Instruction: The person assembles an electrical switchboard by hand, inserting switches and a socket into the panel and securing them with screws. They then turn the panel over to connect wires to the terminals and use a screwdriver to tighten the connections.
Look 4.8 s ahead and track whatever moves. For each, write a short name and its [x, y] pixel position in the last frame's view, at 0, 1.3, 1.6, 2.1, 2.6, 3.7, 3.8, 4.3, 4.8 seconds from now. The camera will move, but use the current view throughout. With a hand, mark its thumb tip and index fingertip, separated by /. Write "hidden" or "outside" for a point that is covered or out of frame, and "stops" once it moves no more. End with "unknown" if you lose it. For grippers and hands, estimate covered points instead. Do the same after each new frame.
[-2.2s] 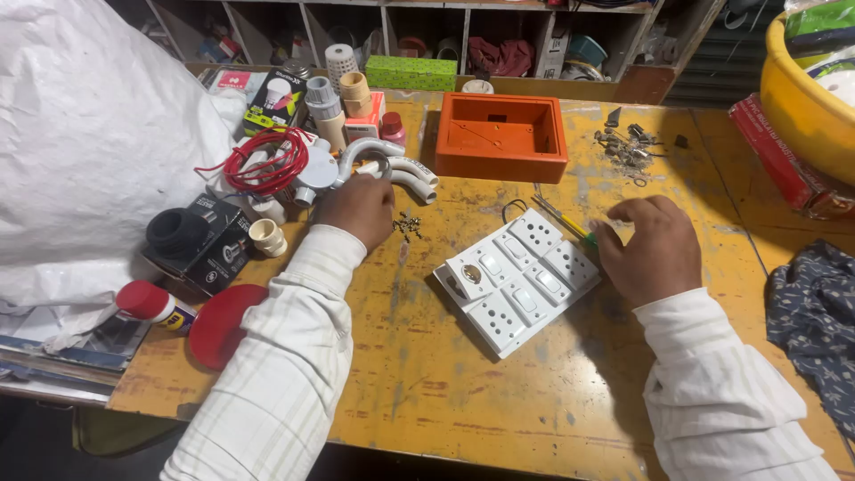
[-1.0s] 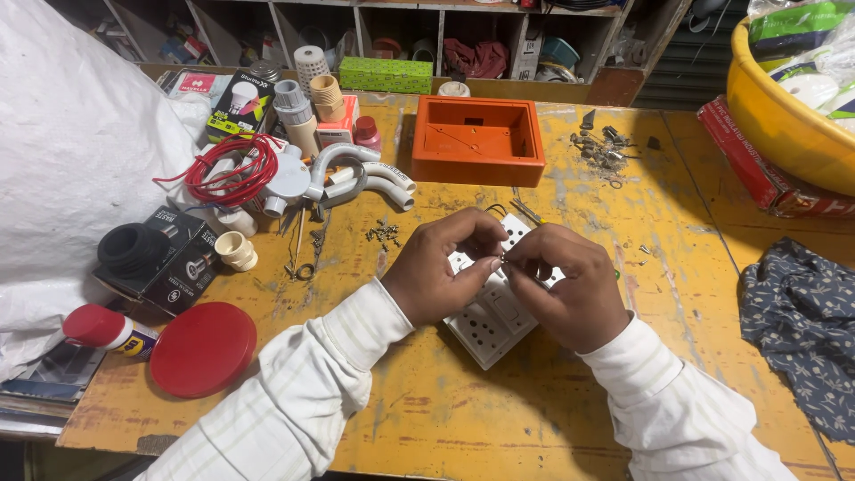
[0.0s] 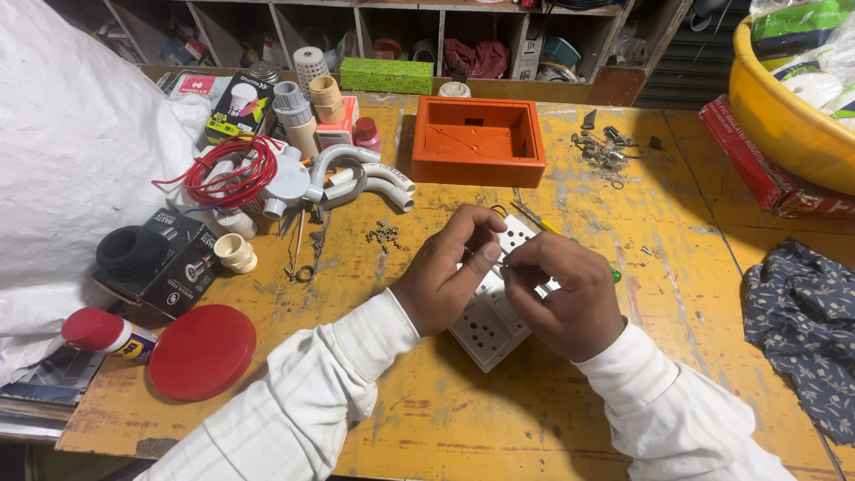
white switchboard panel: [502, 297] [502, 297] [492, 290] [513, 277] [524, 269] [532, 256] [532, 257] [512, 265] [483, 281]
small metal screw: [501, 263] [515, 259] [506, 262] [490, 268] [473, 273] [474, 271] [475, 272] [484, 246] [480, 252]
left hand: [496, 250]/[503, 231] [434, 261]/[415, 261] [446, 262]/[442, 266] [446, 278]/[461, 247] [455, 265]/[469, 242] [463, 268]/[475, 243] [463, 267]/[475, 242] [463, 265]/[474, 244] [460, 273]/[477, 245]
right hand: [512, 277]/[517, 266] [525, 266]/[527, 264] [494, 317]/[494, 297] [493, 312]/[489, 296] [492, 309]/[489, 298] [493, 299]/[490, 285] [492, 301]/[490, 286] [489, 264]/[491, 256] [475, 269]/[480, 264]

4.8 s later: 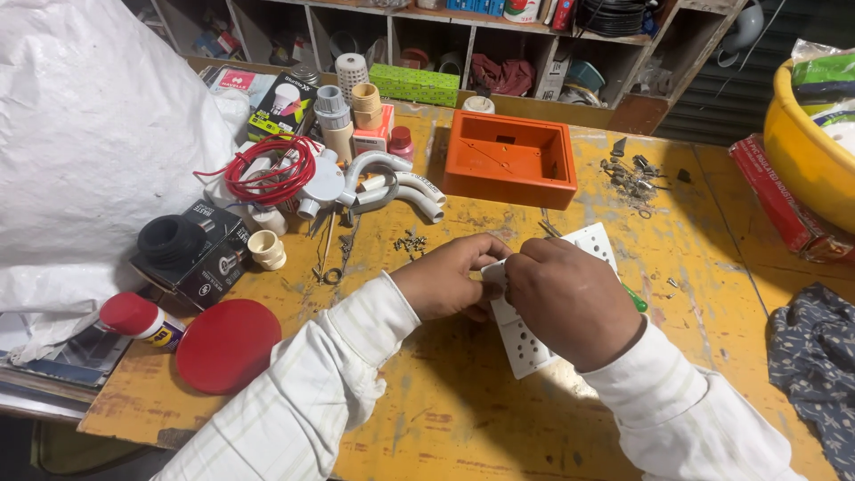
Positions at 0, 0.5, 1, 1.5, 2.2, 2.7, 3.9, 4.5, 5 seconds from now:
white switchboard panel: [541, 305] [552, 314] [555, 314] [558, 323] [558, 300] [542, 275] [533, 292] [549, 331] [527, 326]
left hand: [497, 291]/[515, 265] [506, 301]/[525, 266] [513, 313]/[529, 268] [515, 315]/[530, 275] [502, 285]/[515, 250] [481, 247]/[485, 226] [497, 257]/[512, 261] [531, 262]/[543, 271] [505, 260]/[521, 267]
right hand: [518, 289]/[523, 285] [533, 279]/[527, 270] [534, 276]/[529, 262] [534, 284]/[528, 278] [598, 260]/[591, 242] [588, 245]/[585, 234] [465, 371]/[486, 349] [591, 243]/[579, 237] [584, 211]/[581, 206]

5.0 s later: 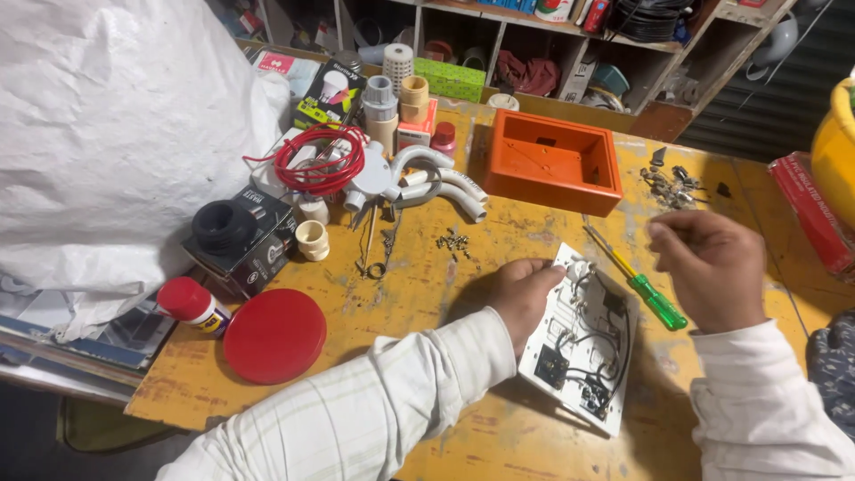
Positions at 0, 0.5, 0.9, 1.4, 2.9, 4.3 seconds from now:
white switchboard panel: [583, 339] [571, 367] [570, 372] [587, 353] [588, 366] [587, 367]
left hand: [558, 270]/[572, 278] [537, 292]/[540, 294] [536, 299]/[543, 296] [568, 281]/[583, 288] [576, 286]/[588, 289] [573, 290]/[584, 288]
right hand: [653, 228]/[648, 223] [484, 262]/[481, 261] [481, 271]/[488, 259] [635, 260]/[641, 253] [610, 282]/[604, 268] [614, 290]/[600, 258]

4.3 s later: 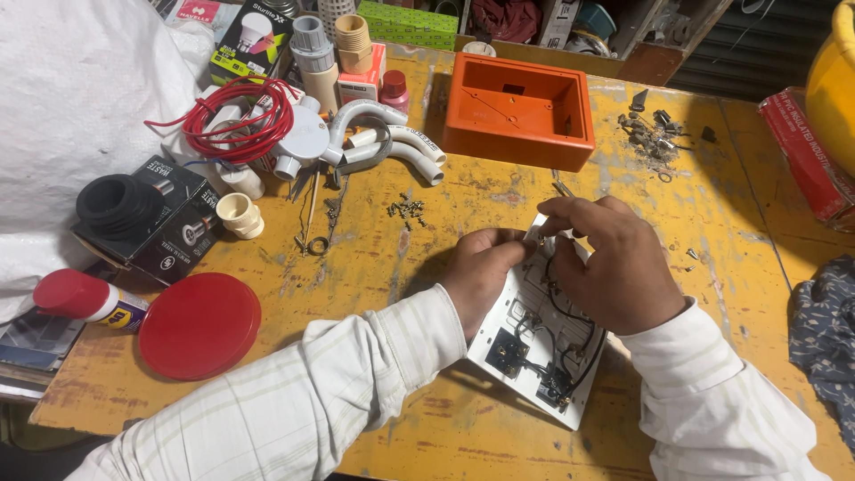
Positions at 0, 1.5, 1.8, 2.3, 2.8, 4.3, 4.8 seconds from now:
white switchboard panel: [541, 329] [544, 330] [542, 330] [546, 328] [516, 258] [549, 241] [549, 253]
green-handled screwdriver: [569, 202] [569, 202] [569, 202] [569, 202] [569, 202] [651, 217] [688, 182]
left hand: [523, 246]/[536, 243] [526, 248]/[542, 248] [527, 247]/[541, 249] [526, 245]/[542, 245] [477, 201]/[497, 200] [491, 187]/[508, 182] [496, 202]/[496, 198]
right hand: [563, 243]/[546, 207] [577, 239]/[552, 208] [576, 239]/[552, 209] [575, 241]/[557, 210] [522, 345]/[538, 267] [645, 231]/[642, 212] [703, 221]/[717, 209]

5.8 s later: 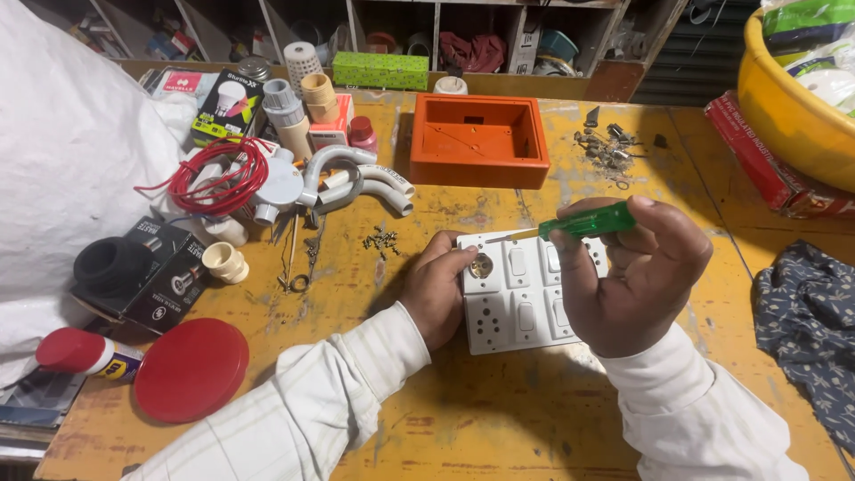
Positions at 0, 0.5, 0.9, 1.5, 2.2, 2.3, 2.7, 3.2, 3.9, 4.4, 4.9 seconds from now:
white switchboard panel: [532, 291] [517, 294] [514, 298] [509, 307] [513, 298] [512, 298] [515, 292] [516, 286] [515, 289] [522, 291] [536, 293]
green-handled screwdriver: [554, 228] [545, 233] [532, 236] [515, 231] [528, 233] [526, 232] [522, 234] [519, 226] [519, 232] stops
left hand: [466, 247]/[474, 241] [465, 257]/[473, 243] [469, 262]/[474, 253] [470, 276]/[476, 274] [473, 274]/[486, 258] [473, 274]/[486, 258] [472, 271]/[485, 259] [471, 265]/[487, 257] [470, 264]/[483, 263] [467, 260]/[477, 251] [467, 260]/[475, 249]
right hand: [563, 233]/[639, 204] [554, 241]/[623, 218] [552, 245]/[600, 213] [552, 208]/[574, 205] [565, 220]/[591, 206] [562, 213]/[586, 201] [547, 223]/[585, 225] [547, 223]/[574, 211] [545, 223]/[575, 216] [534, 222]/[568, 214] [549, 231]/[574, 213]

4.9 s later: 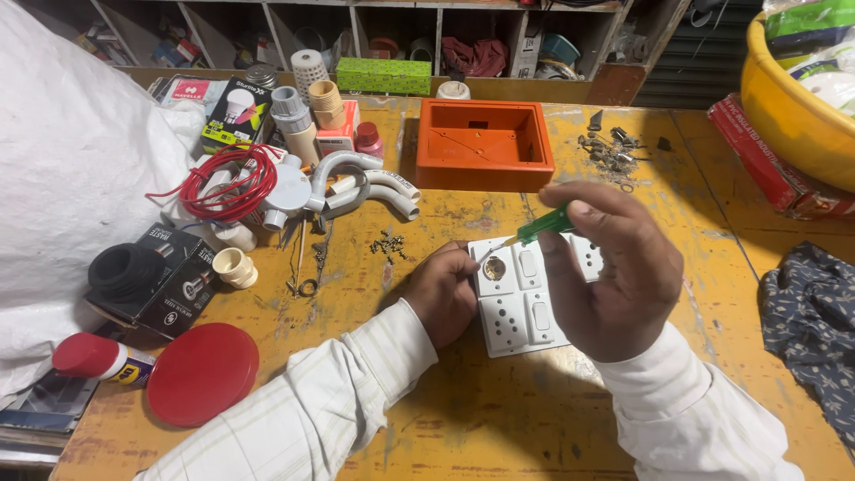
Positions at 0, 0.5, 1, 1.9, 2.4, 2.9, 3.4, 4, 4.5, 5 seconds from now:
white switchboard panel: [538, 293] [551, 300] [550, 332] stops
green-handled screwdriver: [528, 232] [550, 235] [639, 211] [650, 266] [583, 279] [540, 279] [536, 278] [532, 276] [540, 275] [553, 266]
small metal screw: hidden hidden hidden [482, 232] [502, 259] [493, 257] [496, 258] [493, 258] [496, 255] [512, 249]
left hand: [470, 262]/[478, 251] [478, 244]/[489, 247] [465, 242]/[450, 239] [471, 240]/[473, 233] [493, 261]/[485, 241] [489, 249]/[488, 238] [488, 252]/[491, 234] [488, 249]/[489, 233] [491, 258]/[493, 238] [451, 229]/[457, 221]
right hand: [551, 232]/[576, 214] [567, 224]/[624, 210] [673, 192]/[736, 186] [559, 234]/[560, 225] [515, 267]/[510, 260] [507, 271]/[507, 262] [512, 270]/[508, 258] [508, 270]/[505, 261] [513, 265]/[511, 257] [523, 252]/[526, 249]

